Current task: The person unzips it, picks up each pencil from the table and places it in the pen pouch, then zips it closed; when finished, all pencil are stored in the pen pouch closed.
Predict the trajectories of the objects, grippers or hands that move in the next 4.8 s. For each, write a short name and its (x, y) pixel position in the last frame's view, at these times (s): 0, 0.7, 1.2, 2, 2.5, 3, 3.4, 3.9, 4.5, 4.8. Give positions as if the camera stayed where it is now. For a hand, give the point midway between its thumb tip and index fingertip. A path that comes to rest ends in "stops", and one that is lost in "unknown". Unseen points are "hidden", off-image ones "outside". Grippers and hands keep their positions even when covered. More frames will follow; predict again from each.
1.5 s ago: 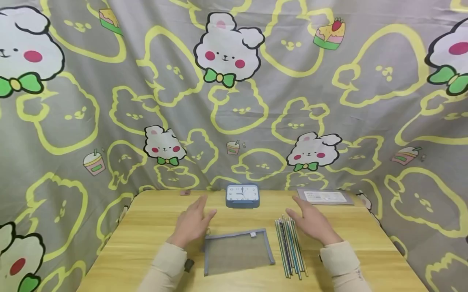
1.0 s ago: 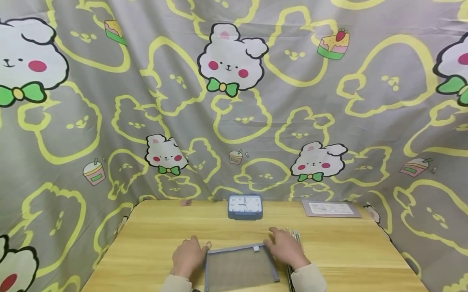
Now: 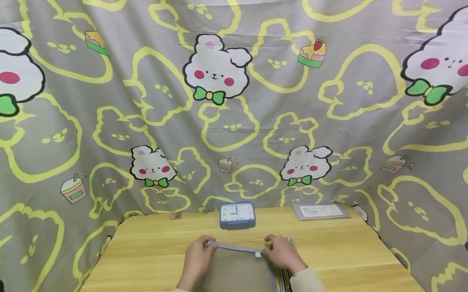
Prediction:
gray mesh zipper pouch: (238, 269) (245, 257) (248, 258) (249, 264) (236, 267) (243, 261) (239, 256) (239, 259) (235, 263) (236, 263)
left hand: (215, 244) (218, 239) (219, 247) (225, 251) (226, 252) (213, 245) (206, 243) (210, 244) stops
right hand: (263, 248) (272, 247) (272, 249) (226, 255) (228, 257) (256, 250) (279, 245) (251, 253) (246, 258) (246, 259)

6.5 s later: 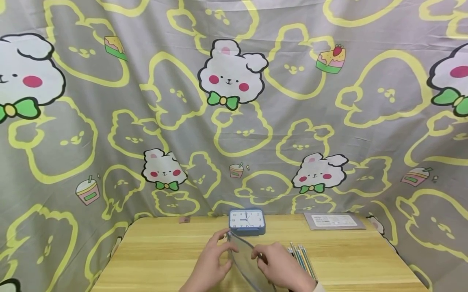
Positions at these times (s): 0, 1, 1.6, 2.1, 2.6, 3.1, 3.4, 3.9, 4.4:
gray mesh zipper pouch: (249, 263) (251, 258) (255, 261) (254, 259) (255, 261) (255, 263) (253, 268) (253, 271) (255, 271)
left hand: (235, 260) (234, 270) (246, 263) (234, 264) (235, 266) stops
right hand: (253, 264) (269, 254) (261, 261) (268, 258) (268, 265) (270, 266) (284, 253) (316, 267) (319, 277)

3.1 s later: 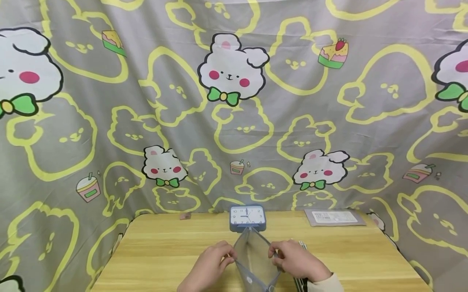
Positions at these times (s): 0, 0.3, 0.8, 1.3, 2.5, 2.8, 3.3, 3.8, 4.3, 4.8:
gray mesh zipper pouch: (256, 260) (254, 264) (254, 267) (255, 267) (257, 275) (258, 277) (260, 279) (260, 274) stops
pale yellow pencil: hidden hidden (318, 277) (314, 274) (264, 266) (263, 266) (261, 267) (254, 267) stops
left hand: (236, 263) (236, 262) (236, 262) (239, 263) (245, 263) (245, 265) (247, 266) (244, 265) stops
right hand: (270, 263) (285, 250) (316, 264) (319, 273) (265, 257) (264, 258) (262, 261) (301, 251) (318, 266) (315, 263)

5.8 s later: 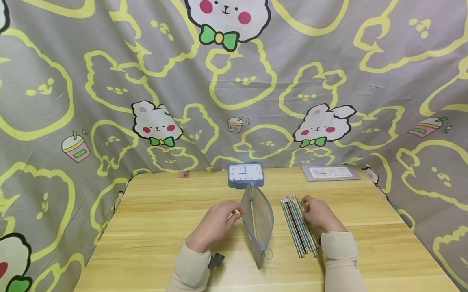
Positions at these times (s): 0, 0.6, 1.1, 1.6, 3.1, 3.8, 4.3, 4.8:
blue striped pencil: (307, 222) (309, 221) (307, 203) (305, 196) (264, 213) (262, 217) (261, 218) (256, 222)
right hand: (305, 210) (307, 212) (311, 193) (309, 188) (265, 205) (263, 211) (263, 213) (275, 203)

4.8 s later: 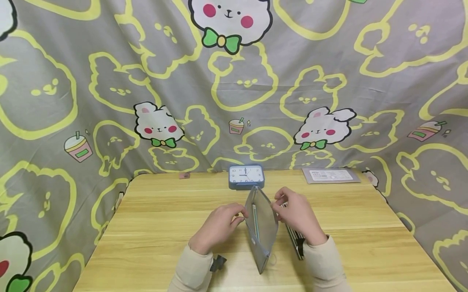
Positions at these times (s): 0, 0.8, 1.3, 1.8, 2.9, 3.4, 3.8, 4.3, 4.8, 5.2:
orange pencil: (302, 226) (302, 226) (302, 226) (302, 226) (305, 222) (293, 212) (276, 217) (266, 221) stops
right hand: (276, 204) (304, 215) (302, 216) (301, 216) (303, 214) (295, 205) (277, 209) (267, 213) stops

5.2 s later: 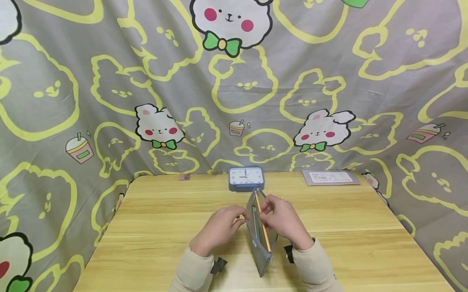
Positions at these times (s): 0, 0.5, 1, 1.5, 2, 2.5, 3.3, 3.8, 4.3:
right hand: (263, 216) (263, 216) (263, 214) (271, 210) (293, 207) (296, 214) (297, 217) (300, 218) (300, 220)

